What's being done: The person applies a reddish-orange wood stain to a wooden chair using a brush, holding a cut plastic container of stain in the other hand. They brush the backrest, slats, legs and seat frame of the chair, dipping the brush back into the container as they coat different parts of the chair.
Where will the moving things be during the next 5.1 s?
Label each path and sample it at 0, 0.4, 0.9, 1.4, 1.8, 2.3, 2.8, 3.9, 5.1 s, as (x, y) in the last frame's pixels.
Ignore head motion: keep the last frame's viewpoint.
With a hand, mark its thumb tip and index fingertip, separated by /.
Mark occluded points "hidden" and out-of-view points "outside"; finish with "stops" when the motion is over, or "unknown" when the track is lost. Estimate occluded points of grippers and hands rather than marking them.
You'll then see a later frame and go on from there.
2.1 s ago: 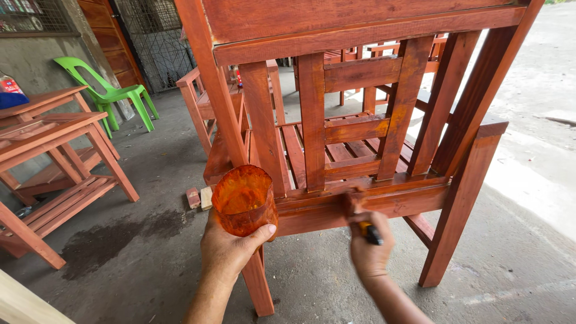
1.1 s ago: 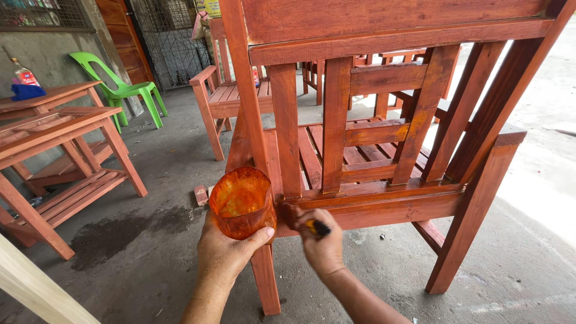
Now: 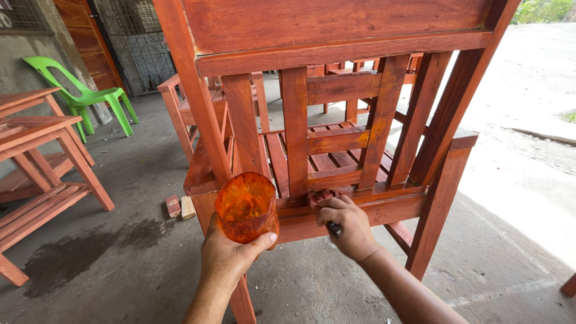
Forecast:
cut plastic container of orange stain: (247, 209) (262, 203) (265, 203) (242, 217) (245, 224) (218, 263) (202, 284) (212, 318) (166, 278)
cloth-wrapped brush with yellow and black handle: (328, 211) (383, 207) (430, 193) (300, 233) (421, 211) (373, 223) (262, 247) (212, 322) (209, 239)
left hand: (273, 235)/(240, 205) (289, 229)/(256, 199) (291, 231)/(259, 201) (269, 243)/(237, 212) (272, 244)/(237, 225) (245, 281)/(199, 258) (230, 303)/(178, 285) outside/(194, 298) (195, 293)/(157, 267)
right hand: (329, 220)/(322, 222) (375, 215)/(379, 219) (425, 198)/(426, 201) (302, 249)/(304, 247) (414, 214)/(413, 217) (370, 233)/(368, 232) (261, 260)/(255, 259) outside (218, 259)/(206, 253)

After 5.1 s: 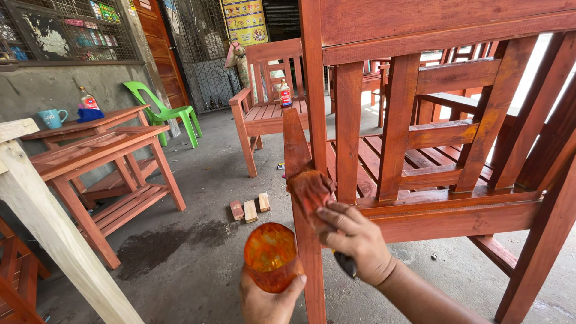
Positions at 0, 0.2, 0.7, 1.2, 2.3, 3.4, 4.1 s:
cut plastic container of orange stain: (272, 257) (263, 252) (259, 258) (261, 259) (266, 266) (283, 281) (286, 284)
cloth-wrapped brush with yellow and black handle: (324, 219) (320, 245) (327, 188) (323, 280) (320, 308) (336, 290) (334, 296)
left hand: (301, 275)/(262, 248) (292, 268)/(251, 250) (290, 275)/(240, 255) (287, 279)/(234, 261) (289, 288)/(240, 266) (310, 297)/(258, 288) (311, 302)/(263, 291)
right hand: (333, 239)/(322, 231) (325, 270)/(320, 263) (330, 200)/(327, 200) (329, 304)/(319, 292) (321, 312)/(315, 309) (331, 296)/(332, 295) (332, 305)/(331, 302)

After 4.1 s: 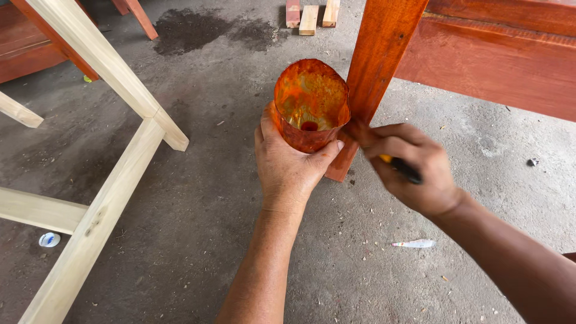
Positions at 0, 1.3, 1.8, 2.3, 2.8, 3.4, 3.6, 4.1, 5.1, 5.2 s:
cut plastic container of orange stain: (311, 105) (295, 116) (300, 102) (273, 118) (292, 109) (309, 110) (315, 104) (336, 99) (347, 36) (356, 23)
cloth-wrapped brush with yellow and black handle: (379, 151) (363, 174) (379, 148) (330, 190) (356, 198) (373, 188) (387, 180) (392, 172) (470, 78) (524, 11)
left hand: (340, 144)/(273, 102) (324, 151)/(260, 110) (329, 141)/(263, 101) (304, 152)/(243, 121) (323, 144)/(260, 106) (339, 148)/(272, 103) (346, 144)/(279, 97) (364, 138)/(297, 92) (386, 108)/(286, 19) (394, 99)/(285, 2)
right hand: (369, 160)/(371, 156) (361, 177)/(356, 176) (374, 150)/(378, 157) (328, 199)/(318, 198) (352, 197)/(348, 200) (375, 176)/(381, 176) (387, 165)/(388, 163) (403, 162)/(400, 163) (444, 80)/(463, 73) (490, 18)/(523, 6)

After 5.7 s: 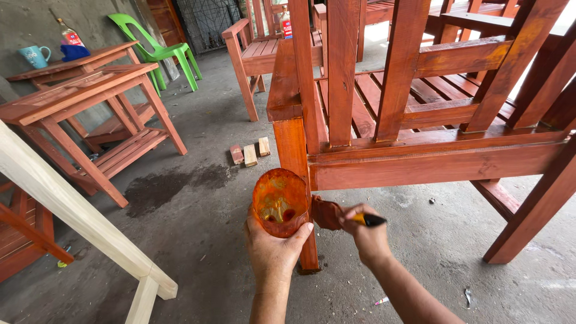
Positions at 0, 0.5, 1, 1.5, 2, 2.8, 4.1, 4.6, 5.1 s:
cut plastic container of orange stain: (280, 202) (269, 200) (273, 198) (272, 196) (245, 197) (251, 196) (256, 202) (251, 205) (249, 202)
cloth-wrapped brush with yellow and black handle: (347, 217) (339, 150) (354, 154) (347, 151) (323, 190) (317, 244) (308, 256) (303, 270) (302, 236)
left hand: (310, 226)/(255, 204) (299, 219)/(241, 199) (303, 216)/(246, 196) (303, 214)/(251, 200) (275, 216)/(221, 200) (277, 213)/(227, 198) (279, 220)/(235, 203) (273, 224)/(227, 206) (273, 218)/(226, 203)
right hand: (338, 217)/(343, 214) (326, 151)/(335, 149) (352, 159)/(363, 159) (342, 159)/(353, 161) (318, 199)/(322, 199) (318, 258)/(316, 256) (310, 259)/(304, 255) (300, 271)/(291, 266) (303, 241)/(295, 233)

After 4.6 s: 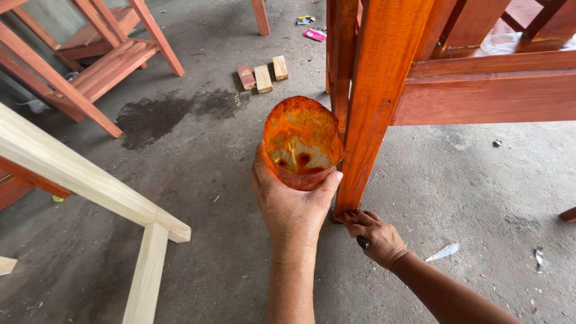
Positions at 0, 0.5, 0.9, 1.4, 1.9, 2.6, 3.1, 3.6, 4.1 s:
cut plastic container of orange stain: (302, 143) (306, 139) (307, 136) (302, 135) (301, 134) (317, 140) (372, 165) (382, 171) (390, 177)
cloth-wrapped brush with yellow and black handle: (356, 229) (377, 192) (423, 97) outside (486, 5) (508, 92) (565, 93) outside (436, 212)
left hand: (337, 174)/(263, 143) (347, 168)/(266, 139) (355, 165)/(262, 136) (349, 166)/(256, 135) (350, 161)/(263, 133) (363, 171)/(286, 137) (411, 199)/(345, 127) (423, 203)/(343, 133) (429, 213)/(357, 133)
right hand: (352, 229)/(340, 223) (376, 198)/(367, 188) (428, 115)/(430, 98) outside (464, 79)/(460, 60) (500, 128)/(511, 123) (552, 140)/(570, 124) outside (440, 231)/(441, 239)

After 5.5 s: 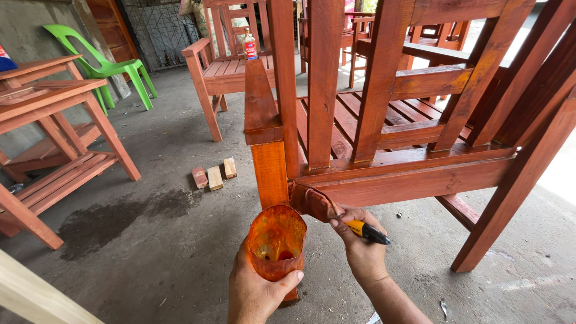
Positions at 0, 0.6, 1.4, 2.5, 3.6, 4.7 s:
cut plastic container of orange stain: (276, 242) (281, 234) (274, 223) (314, 218) (335, 213) (352, 213)
cloth-wrapped brush with yellow and black handle: (338, 216) (515, 200) (345, 223) (447, 205) (536, 197) (489, 194)
left hand: (301, 269)/(260, 231) (306, 258)/(267, 225) (305, 244)/(262, 220) (350, 245)/(294, 215) (368, 238)/(316, 212) (386, 239)/(332, 213)
right hand: (335, 222)/(342, 222) (507, 191)/(516, 200) (340, 229)/(348, 230) (433, 207)/(443, 210) (521, 198)/(527, 202) (478, 201)/(482, 202)

